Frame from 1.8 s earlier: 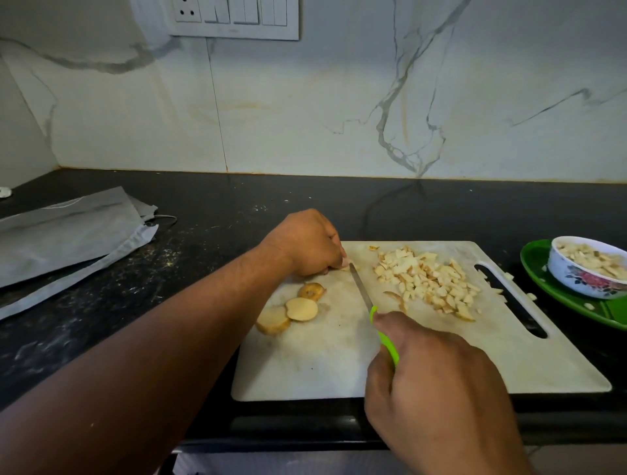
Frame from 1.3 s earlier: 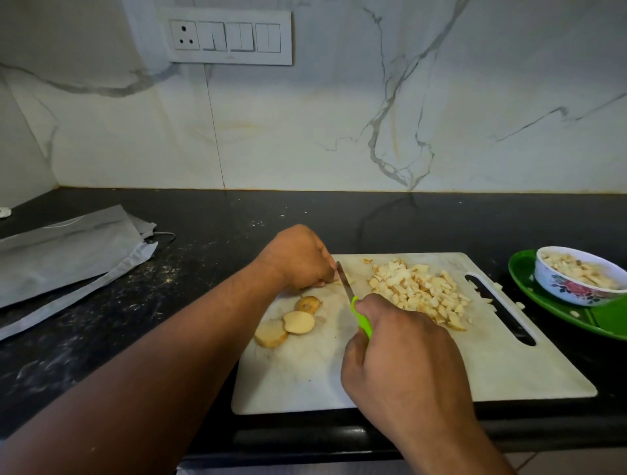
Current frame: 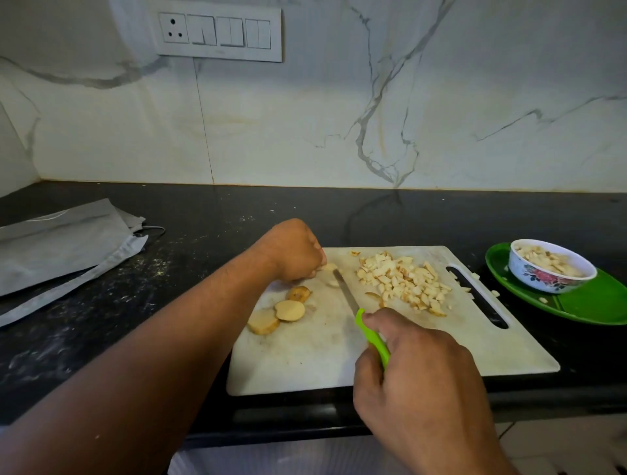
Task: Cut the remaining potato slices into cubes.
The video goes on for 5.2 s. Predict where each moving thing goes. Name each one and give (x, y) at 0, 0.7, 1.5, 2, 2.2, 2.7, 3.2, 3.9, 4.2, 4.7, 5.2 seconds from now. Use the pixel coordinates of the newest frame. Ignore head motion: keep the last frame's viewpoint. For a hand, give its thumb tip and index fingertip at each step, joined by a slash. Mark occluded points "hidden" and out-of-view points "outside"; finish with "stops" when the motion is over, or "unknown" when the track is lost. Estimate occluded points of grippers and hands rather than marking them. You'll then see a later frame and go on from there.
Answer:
green-handled knife: (361, 316) (357, 277) (347, 298) (346, 295) (372, 287) (368, 270) (365, 277) (365, 298) (368, 290) (361, 282) (358, 280)
pale potato slice strips: (328, 273) (339, 266) hidden hidden hidden hidden hidden hidden hidden hidden hidden
small brown-skinned potato slice: (299, 294) (299, 294) (298, 294) (297, 299) (296, 298) (322, 279) (326, 274) (332, 268) stops
left hand: (312, 257)/(319, 267) (340, 251)/(352, 230) (305, 290)/(309, 272) (311, 295)/(309, 281) (311, 299)/(314, 282) (329, 272)/(332, 263) (337, 269)/(318, 266) (329, 272)/(326, 266) (329, 273)/(321, 269) stops
right hand: (354, 328)/(354, 284) (353, 295)/(353, 271) (345, 310)/(347, 275) (346, 311)/(342, 278) (372, 295)/(375, 264) (373, 290)/(375, 239) (374, 293)/(370, 252) (366, 310)/(354, 267) (373, 302)/(361, 260) (365, 298)/(353, 254) (361, 297)/(352, 257)

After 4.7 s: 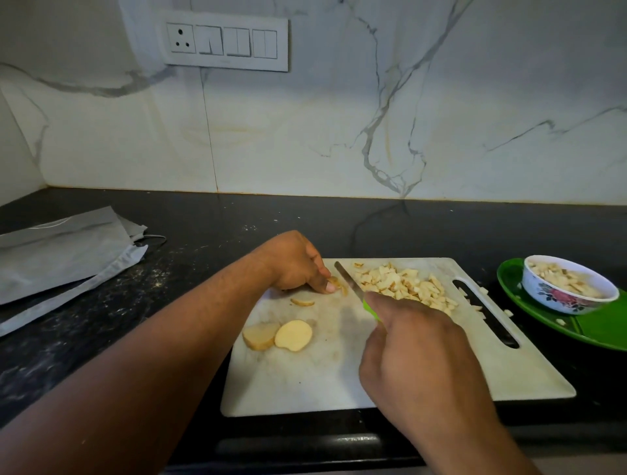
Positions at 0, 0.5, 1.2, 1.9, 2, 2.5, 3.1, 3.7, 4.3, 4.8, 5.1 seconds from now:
green-handled knife: (365, 302) (361, 299) (357, 292) (348, 298) (346, 298) (393, 307) (396, 310) (366, 298) (379, 319) (376, 333) (353, 300)
left hand: (333, 289)/(324, 283) (334, 290)/(320, 282) (324, 283)/(324, 282) (323, 282)/(321, 280) (321, 281)/(320, 280) (321, 275)/(322, 279) (343, 286)/(346, 280) (335, 284)/(335, 281) stops
right hand: (369, 319)/(357, 271) (365, 318)/(356, 274) (364, 304)/(351, 266) (349, 310)/(340, 273) (347, 311)/(338, 272) (401, 335)/(389, 298) (399, 340)/(393, 300) (371, 305)/(362, 270) (377, 330)/(368, 282) (373, 338)/(360, 291) (353, 306)/(345, 272)

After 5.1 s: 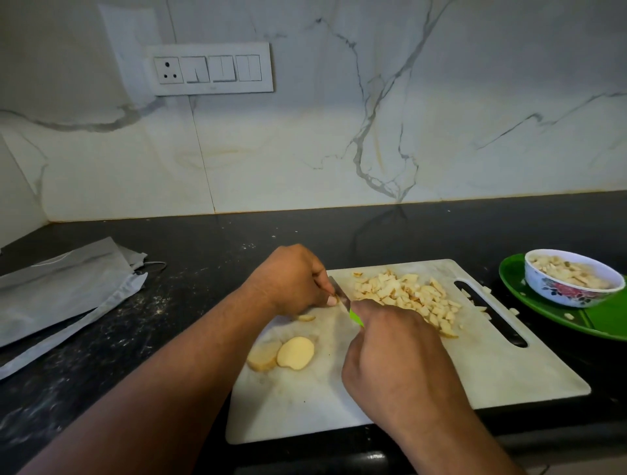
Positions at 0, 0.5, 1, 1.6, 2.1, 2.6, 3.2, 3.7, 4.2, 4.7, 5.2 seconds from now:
green-handled knife: (352, 312) (368, 346) (347, 313) (344, 318) (367, 355) (364, 330) (380, 308) (319, 367) (373, 322) (358, 324) (352, 323)
round potato slice: (296, 353) (296, 353) (296, 353) (296, 353) (296, 353) (296, 353) (308, 339) (314, 264) (320, 308) (332, 307) (331, 307)
thin potato sliver: (306, 317) (306, 317) (306, 317) (306, 317) (306, 317) (306, 317) (296, 319) (288, 321) stops
left hand: (334, 299)/(331, 296) (336, 299)/(332, 296) (326, 299)/(318, 270) (327, 295)/(313, 262) (325, 296)/(326, 270) (316, 307)/(311, 297) (304, 361)/(309, 336) (317, 270)/(323, 264) (314, 315)/(325, 285) (336, 312)/(327, 301) (328, 307)/(327, 299)
right hand: (351, 318)/(341, 284) (366, 355)/(353, 303) (345, 323)/(337, 288) (344, 332)/(333, 297) (366, 361)/(352, 311) (364, 335)/(357, 299) (386, 315)/(379, 285) (323, 393)/(312, 334) (374, 334)/(363, 292) (359, 331)/(346, 290) (354, 336)/(339, 300)

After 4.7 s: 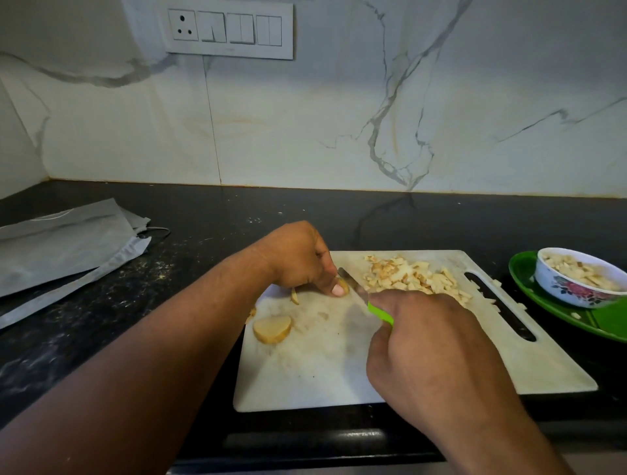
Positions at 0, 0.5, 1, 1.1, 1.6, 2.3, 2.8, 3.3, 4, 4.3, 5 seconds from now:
green-handled knife: (370, 305) (365, 303) (378, 302) (363, 291) (386, 328) (382, 340) (405, 289) (400, 294) (397, 296) (397, 298) (385, 318)
round potato slice: (340, 287) (339, 287) (342, 288) (343, 288) (339, 288) (344, 287) (344, 285) (347, 283) stops
left hand: (343, 292)/(334, 281) (336, 287)/(334, 279) (338, 294)/(327, 285) (338, 294)/(327, 285) (337, 294)/(326, 285) (335, 293)/(326, 286) (353, 303)/(362, 281) (346, 269)/(338, 272) (354, 282)/(341, 274) (349, 282)/(344, 275) (349, 281)/(340, 277)
right hand: (372, 311)/(360, 270) (366, 315)/(353, 279) (380, 312)/(364, 268) (366, 305)/(351, 271) (379, 337)/(367, 275) (381, 341)/(368, 282) (409, 317)/(404, 278) (405, 320)/(398, 284) (405, 322)/(400, 284) (404, 319)/(398, 283) (392, 338)/(376, 303)

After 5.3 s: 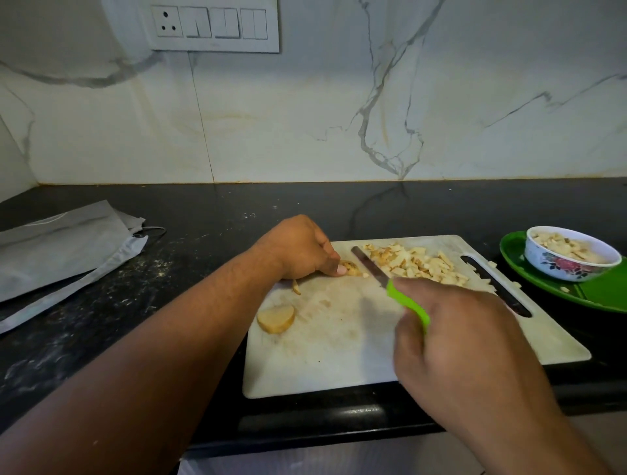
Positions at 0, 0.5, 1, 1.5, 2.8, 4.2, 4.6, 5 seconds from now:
green-handled knife: (390, 287) (392, 312) (375, 301) (363, 284) (338, 299) (383, 284) (374, 285) (379, 297)
thick half-round potato slice: (276, 318) (276, 318) (276, 318) (276, 318) (276, 318) (328, 276) (338, 265) (338, 266)
left hand: (345, 270)/(337, 265) (346, 271)/(336, 264) (347, 269)/(334, 263) (336, 268)/(335, 263) (292, 246)/(293, 244) (325, 281)/(337, 255) (343, 270)/(336, 262) (340, 271)/(333, 263)
right hand: (396, 302)/(382, 263) (389, 323)/(373, 277) (378, 306)/(365, 269) (366, 286)/(355, 254) (340, 308)/(333, 275) (385, 296)/(380, 259) (381, 292)/(367, 257) (383, 305)/(364, 266)

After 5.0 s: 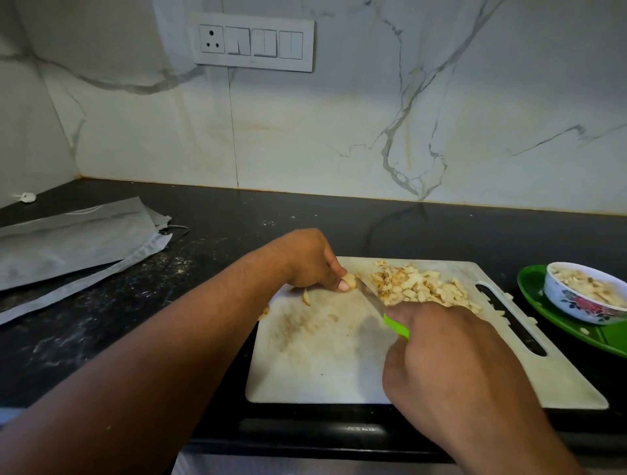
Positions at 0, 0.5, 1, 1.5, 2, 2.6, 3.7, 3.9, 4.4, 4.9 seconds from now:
green-handled knife: (385, 316) (375, 310) (369, 303) (362, 304) (367, 293) (402, 333) (405, 312) (400, 306) (368, 301) (381, 303)
left hand: (350, 287)/(344, 278) (350, 287)/(339, 281) (339, 285)/(336, 278) (339, 287)/(338, 280) (337, 287)/(333, 282) (336, 282)/(334, 281) (341, 252)/(344, 257) (343, 290)/(349, 271) (346, 282)/(343, 278) (340, 280)/(339, 280)
right hand: (388, 325)/(373, 284) (377, 318)/(365, 280) (370, 317)/(361, 283) (364, 318)/(357, 282) (368, 302)/(363, 270) (398, 363)/(388, 320) (403, 345)/(395, 309) (402, 334)/(391, 303) (367, 309)/(360, 274) (381, 311)/(374, 273)

